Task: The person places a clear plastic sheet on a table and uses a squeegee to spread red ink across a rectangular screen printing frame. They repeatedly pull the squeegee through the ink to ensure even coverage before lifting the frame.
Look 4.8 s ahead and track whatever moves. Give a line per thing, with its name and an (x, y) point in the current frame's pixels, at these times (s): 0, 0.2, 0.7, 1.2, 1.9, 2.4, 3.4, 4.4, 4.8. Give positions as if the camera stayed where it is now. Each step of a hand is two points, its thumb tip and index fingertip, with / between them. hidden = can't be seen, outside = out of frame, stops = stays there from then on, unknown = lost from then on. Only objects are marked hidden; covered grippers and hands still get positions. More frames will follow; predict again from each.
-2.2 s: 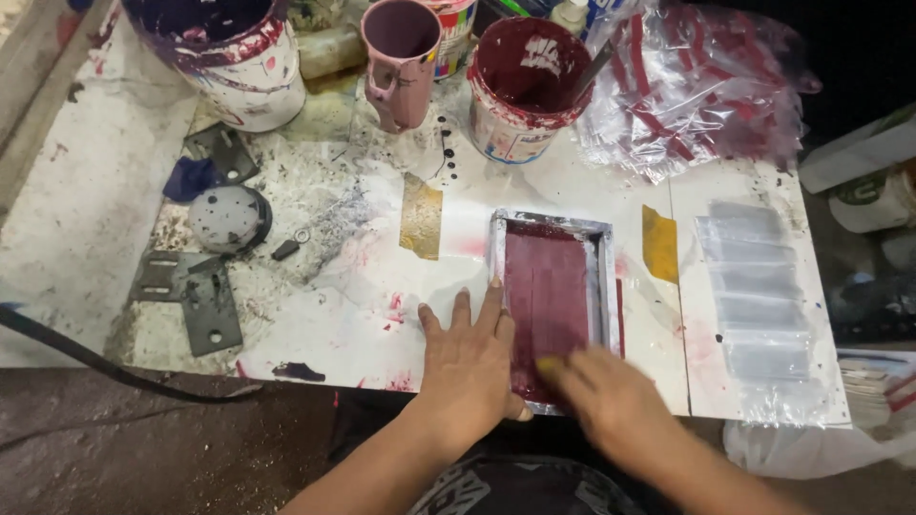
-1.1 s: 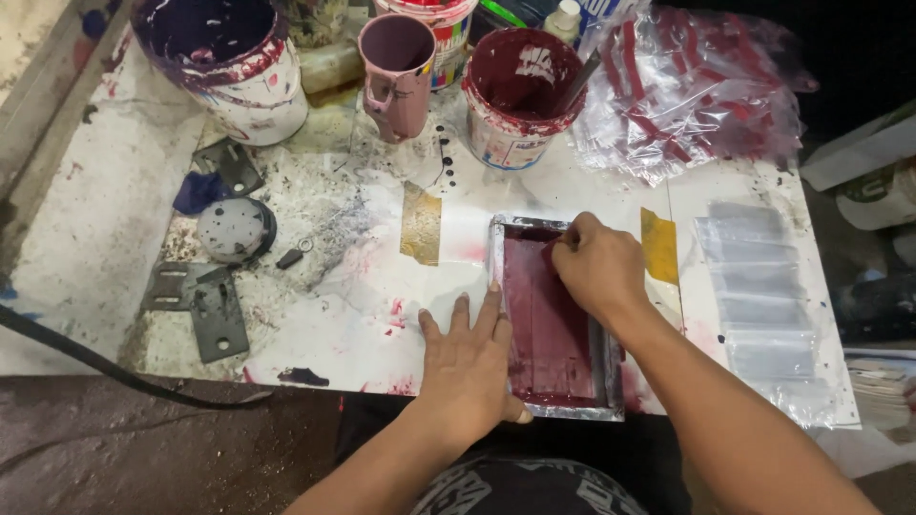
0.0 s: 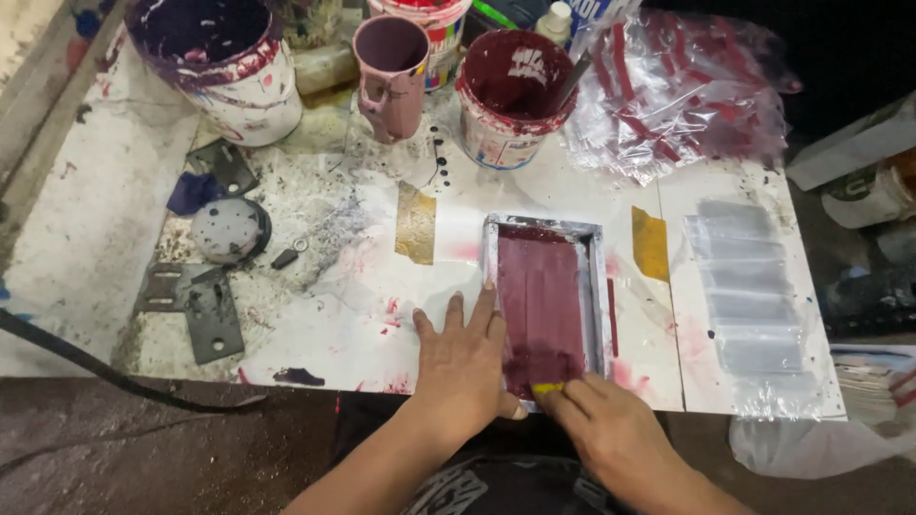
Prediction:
small yellow squeegee: (545, 386) (545, 387) (541, 236) (552, 386) (543, 234) (553, 391) (546, 369) (543, 256) (553, 381)
right hand: (554, 411)/(541, 392) (556, 406)/(544, 395) (549, 236)/(546, 233) (558, 408)/(547, 392) (548, 236)/(550, 231) (560, 409)/(554, 395) (550, 386)/(545, 371) (546, 263)/(539, 250) (558, 409)/(550, 394)

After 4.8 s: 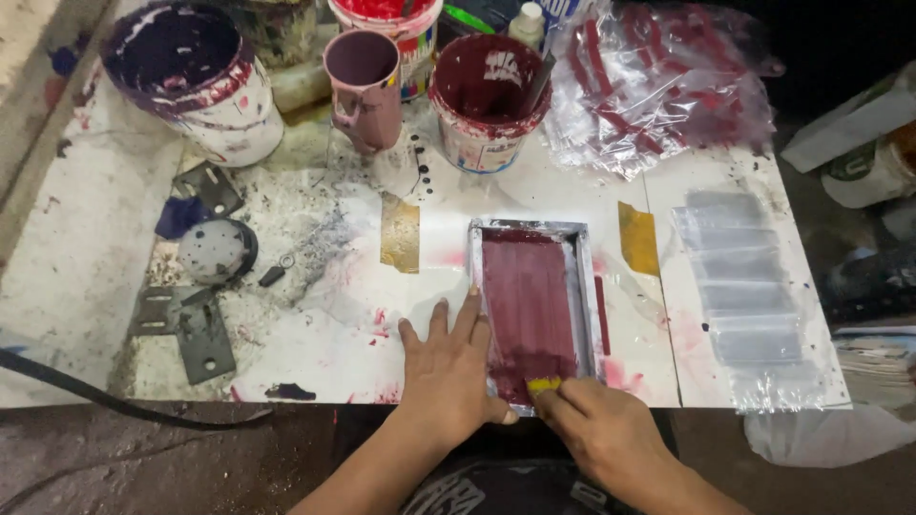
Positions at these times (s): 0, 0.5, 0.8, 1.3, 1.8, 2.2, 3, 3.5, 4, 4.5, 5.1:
small yellow squeegee: (542, 383) (534, 264) (519, 248) (536, 394) (549, 325) (527, 242) (521, 264) (537, 394) (542, 263) (527, 260) (520, 259)
right hand: (548, 411)/(540, 397) (541, 261)/(534, 255) (520, 254)/(518, 247) (537, 402)/(531, 391) (538, 328)/(527, 334) (536, 239)/(531, 235) (535, 257)/(529, 250) (539, 392)/(542, 394) (553, 255)/(549, 255) (541, 261)/(534, 250) (531, 257)/(524, 250)

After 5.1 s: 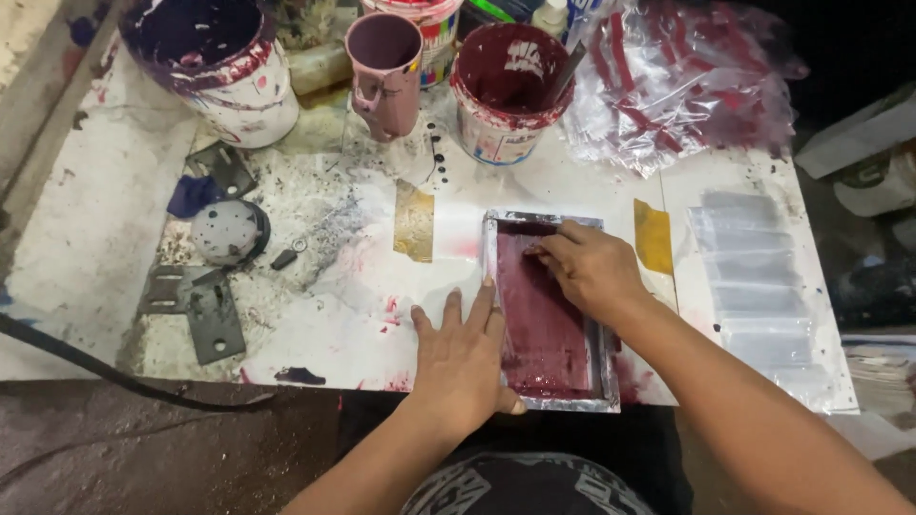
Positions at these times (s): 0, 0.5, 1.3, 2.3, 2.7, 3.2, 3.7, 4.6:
metal screen printing frame: (548, 310) (548, 310) (544, 315) (497, 289) (447, 303) (469, 310) stops
small yellow squeegee: (537, 253) (543, 387) (486, 388) stops
left hand: (524, 412)/(496, 313) (522, 410)/(495, 311) (486, 316)/(460, 291) (440, 296)/(426, 309) (387, 313)/(372, 325) (409, 318)/(393, 329) stops
right hand: (546, 252)/(539, 245) (546, 400)/(536, 391) (680, 342)/(674, 320) (672, 352)/(672, 335) (672, 358)/(678, 337) (674, 355)/(684, 335) stops

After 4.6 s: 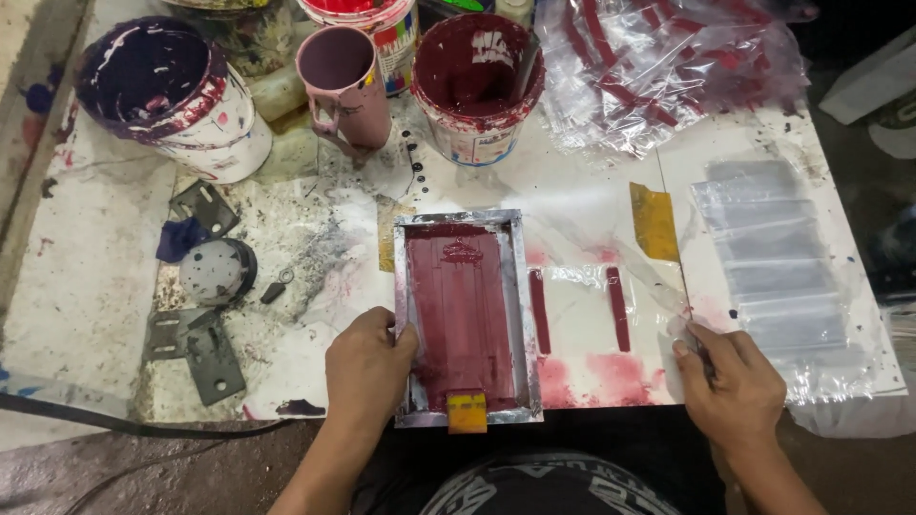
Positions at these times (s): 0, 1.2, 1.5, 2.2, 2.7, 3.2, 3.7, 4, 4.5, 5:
left hand: (405, 332)/(391, 350) (409, 331)/(396, 341) (409, 330)/(392, 346) (407, 331)/(388, 352) (407, 331)/(387, 353) (408, 332)/(388, 354) (409, 329)/(391, 351) (409, 331)/(390, 353) (410, 332)/(393, 353) (419, 325)/(396, 328)

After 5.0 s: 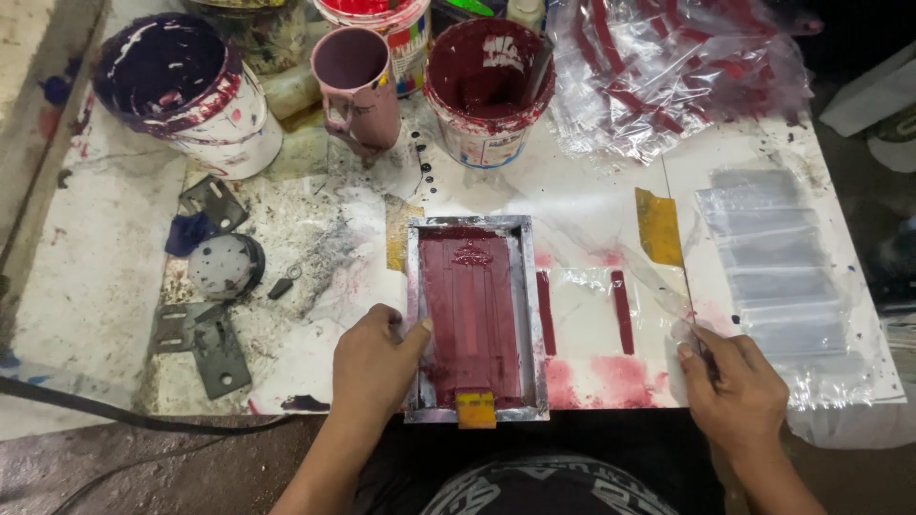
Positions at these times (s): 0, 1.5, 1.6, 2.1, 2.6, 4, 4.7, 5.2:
small yellow squeegee: (475, 409) (471, 365) (470, 347) (467, 258) (457, 253) (461, 326) (467, 252) (475, 367)
left hand: (424, 322)/(400, 325) (459, 421)/(419, 326) (458, 421)/(420, 327) (454, 426)/(417, 326) (452, 425)/(416, 334) (453, 428)/(415, 315) stops
right hand: (689, 345)/(697, 328) (463, 381)/(468, 389) (464, 359)/(465, 368) (476, 256)/(473, 253) (470, 250)/(463, 247) (467, 336)/(460, 323) (479, 256)/(483, 252) (488, 373)/(492, 372)

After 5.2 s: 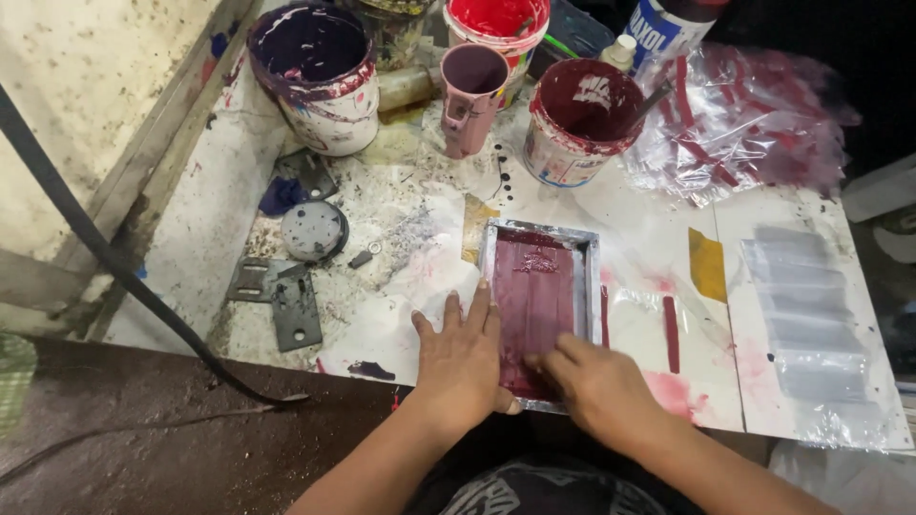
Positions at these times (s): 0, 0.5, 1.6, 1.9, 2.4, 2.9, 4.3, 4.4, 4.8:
small yellow squeegee: (537, 365) (525, 254) (538, 269) (530, 390) (526, 244) (541, 389) (543, 255) (545, 257) (539, 263)
right hand: (550, 372)/(554, 372) (534, 257)/(528, 253) (545, 272)/(547, 275) (546, 410)/(537, 396) (528, 246)/(527, 242) (541, 390)/(553, 394) (551, 251)/(555, 249) (548, 257)/(555, 261) (545, 262)/(542, 258)

